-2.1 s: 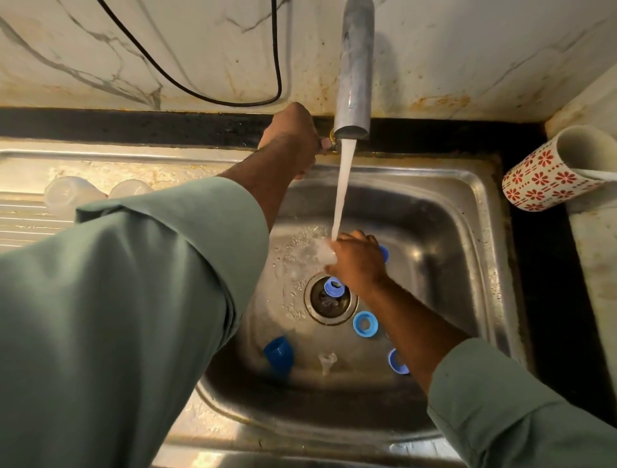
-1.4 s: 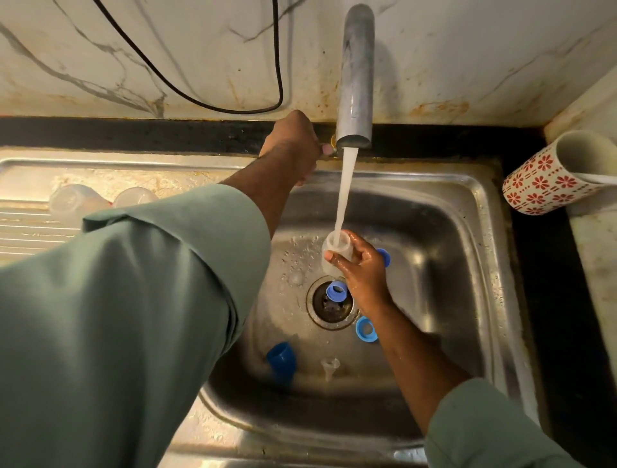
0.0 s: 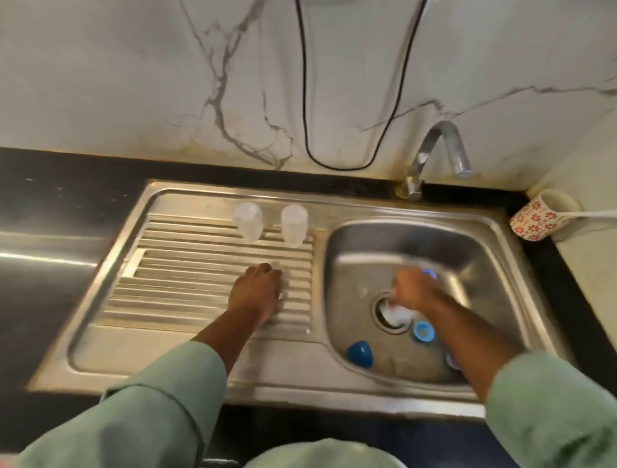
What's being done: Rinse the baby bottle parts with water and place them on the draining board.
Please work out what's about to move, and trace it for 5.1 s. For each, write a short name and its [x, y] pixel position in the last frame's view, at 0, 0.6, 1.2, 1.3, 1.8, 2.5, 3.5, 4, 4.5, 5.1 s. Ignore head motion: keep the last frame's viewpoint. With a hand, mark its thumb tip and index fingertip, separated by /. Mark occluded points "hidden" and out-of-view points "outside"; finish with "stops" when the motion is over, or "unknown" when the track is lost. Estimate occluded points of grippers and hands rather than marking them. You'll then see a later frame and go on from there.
clear plastic baby bottle: [397, 313] [181, 201] [195, 224] [191, 221] [192, 256] [192, 256] [189, 260] [191, 214] stops
left hand: [280, 294]/[280, 279] [211, 293]/[190, 248] [205, 292]/[190, 249] [206, 291]/[189, 248] [247, 291]/[249, 290] [289, 295]/[285, 281] [206, 296]/[174, 262] [203, 300]/[177, 273] [203, 300]/[176, 273] [287, 311]/[283, 280]
right hand: [387, 289]/[391, 276] [204, 208]/[179, 183] [211, 230]/[184, 205] [209, 228]/[175, 197] [319, 214]/[336, 174] [356, 338]/[356, 322] [202, 266]/[182, 237] [180, 227]/[203, 203] [183, 236]/[209, 203] [302, 297]/[303, 285]

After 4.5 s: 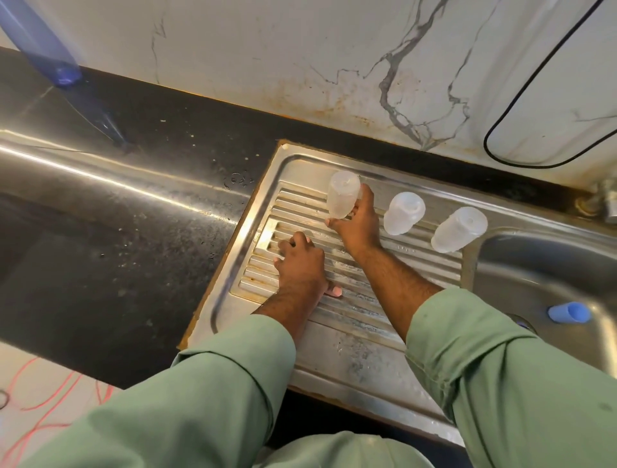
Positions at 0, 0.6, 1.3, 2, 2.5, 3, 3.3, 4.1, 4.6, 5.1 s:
periwinkle bottle screw ring: [520, 332] [520, 332] [522, 331] [510, 331] [538, 292] [534, 298] [526, 298] [527, 289] [546, 302] [549, 291]
metal tap handle: [610, 206] [610, 206] [610, 206] [604, 210] stops
left hand: [339, 292]/[308, 253] [435, 327]/[427, 288] [535, 355]/[525, 337] outside [600, 212]/[607, 214] [598, 209]/[609, 213] [597, 212]/[609, 215] [604, 213]/[600, 209] [600, 214]/[602, 212] [604, 210]/[594, 211]
right hand: [326, 217]/[359, 183] [458, 318]/[458, 304] [543, 351]/[532, 334] [526, 331]/[536, 330] [563, 287]/[553, 285] [554, 284]/[551, 285] [546, 274]/[532, 289] [534, 291]/[544, 275] [555, 310]/[561, 293] [583, 281]/[561, 284]

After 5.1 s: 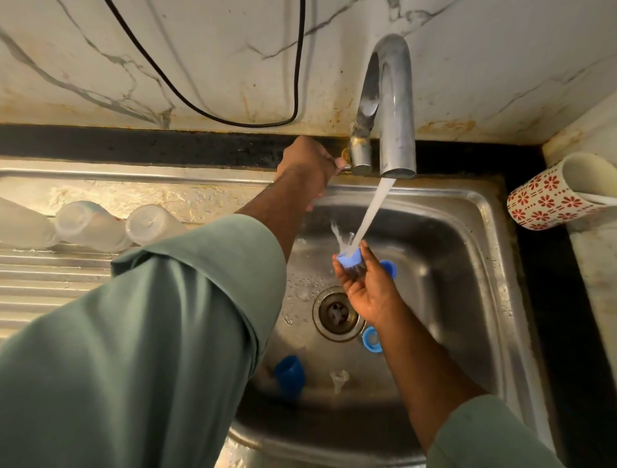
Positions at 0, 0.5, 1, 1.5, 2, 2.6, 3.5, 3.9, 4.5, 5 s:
periwinkle bottle screw ring: [350, 258] [351, 261] [351, 263] [335, 254] [343, 267] [347, 248] [200, 278] [183, 285] [167, 283] [167, 283]
turquoise bottle screw ring: [372, 340] [372, 340] [372, 340] [372, 340] [372, 340] [372, 340] [372, 340] [372, 340] [366, 340] [354, 338]
metal tap handle: [345, 167] [345, 166] [345, 167] [345, 166] [346, 166] [351, 164] [358, 160] stops
left hand: [342, 163]/[336, 165] [339, 171]/[336, 166] [339, 166]/[335, 165] [339, 169]/[335, 168] [337, 166]/[334, 170] [361, 159]/[352, 159] [148, 343]/[150, 288] [134, 331]/[138, 304] [297, 352]/[312, 335] [329, 298]/[331, 293]
right hand: [360, 244]/[345, 251] [357, 251]/[339, 256] [358, 253]/[339, 260] [337, 254]/[334, 241] [331, 276]/[342, 260] [356, 243]/[347, 251] [166, 309]/[169, 272] [140, 313]/[159, 283] [357, 364]/[358, 342] [357, 339]/[357, 327]

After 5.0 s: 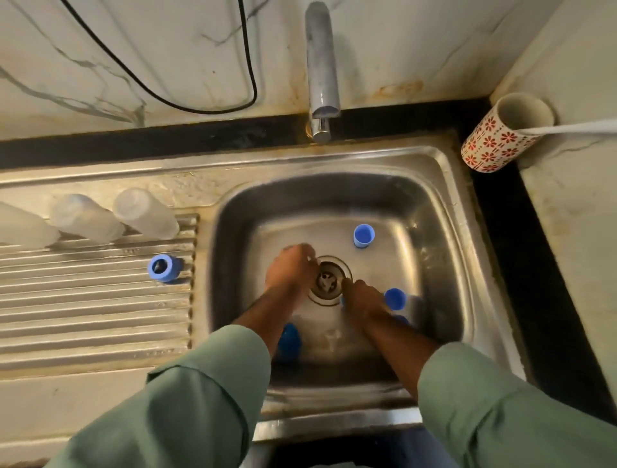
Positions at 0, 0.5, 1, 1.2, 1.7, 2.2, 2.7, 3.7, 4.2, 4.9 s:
turquoise bottle screw ring: [344, 301] [325, 225] [325, 225] [325, 225] stops
metal tap handle: [321, 130] [313, 133] [306, 135] stops
left hand: [311, 261]/[313, 257] [314, 126]/[306, 123] [301, 134]/[297, 133] [302, 133]/[296, 132] [295, 131]/[292, 132] [290, 128]/[300, 142] [295, 138]/[295, 137] [294, 136]/[295, 139] [295, 134]/[294, 140] [301, 133]/[295, 144]
right hand: [344, 297]/[344, 288] [317, 233]/[324, 213] [321, 215]/[321, 213] [324, 215]/[320, 214] [335, 212]/[322, 219] [328, 214]/[322, 222] [326, 216]/[325, 218] [319, 243]/[325, 215] [320, 219]/[317, 217] [316, 241]/[321, 221]

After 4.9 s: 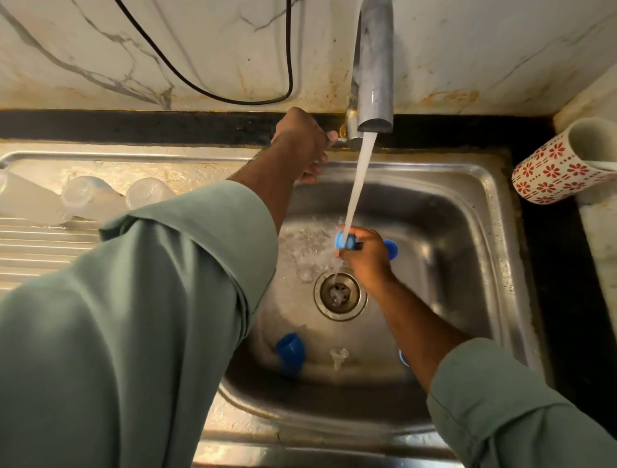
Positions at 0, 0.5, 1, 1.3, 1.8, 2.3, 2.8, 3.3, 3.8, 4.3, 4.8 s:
turquoise bottle screw ring: [345, 241] [347, 245] [365, 216] [354, 286] [159, 301] [159, 301] [159, 301] [159, 301] hidden hidden hidden
periwinkle bottle screw ring: [404, 357] [404, 357] [404, 357] [404, 357] [404, 357] [404, 357] [388, 354] [371, 352] [341, 259] [346, 241] [344, 235]
metal tap handle: [338, 140] [341, 133] [356, 133] [356, 133] [356, 133] [356, 133] [356, 133] [356, 133] [352, 133] [349, 133] [340, 141]
left hand: [335, 137]/[326, 148] [339, 133]/[332, 128] [327, 193]/[334, 186] [258, 297]/[267, 273] [140, 350]/[139, 323] [204, 354]/[216, 339] [352, 362]/[343, 340] [332, 340]/[326, 324] [381, 128]/[356, 121] [336, 133]/[339, 132] [330, 138]/[328, 140]
right hand: [335, 253]/[342, 232] [359, 250]/[342, 241] [356, 236]/[361, 216] [353, 297]/[354, 283] [161, 316]/[150, 289] [256, 335]/[249, 329] [384, 362]/[387, 351] [371, 363]/[358, 352] [343, 255]/[340, 245] [341, 234]/[343, 232] [350, 221]/[341, 222]

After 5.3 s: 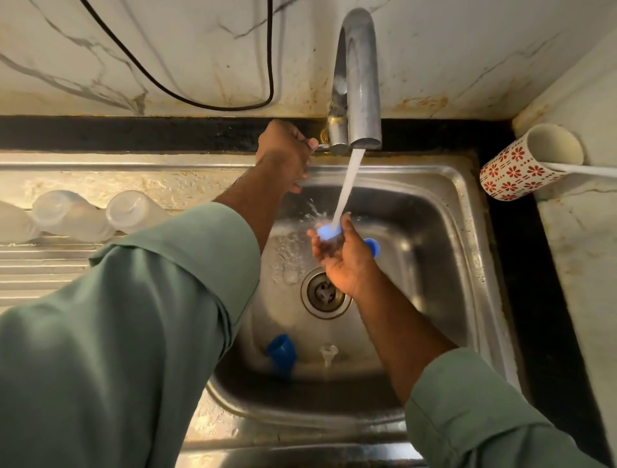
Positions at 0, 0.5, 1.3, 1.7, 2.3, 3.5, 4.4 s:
periwinkle bottle screw ring: [330, 232] [336, 241] [337, 237] [321, 240] [323, 241] [340, 236] [339, 273]
metal tap handle: [321, 147] [320, 148] [321, 147] [321, 147] [320, 147] [321, 146] [341, 141]
left hand: [315, 143]/[309, 147] [316, 142]/[308, 146] [314, 147]/[308, 147] [317, 143]/[309, 148] [314, 144]/[307, 148] [314, 149]/[309, 150] [312, 199]/[322, 197]
right hand: [341, 216]/[319, 228] [344, 228]/[329, 233] [316, 232]/[321, 235] [318, 223]/[314, 224] [321, 220]/[316, 225] [342, 219]/[332, 227] [333, 257]/[333, 242]

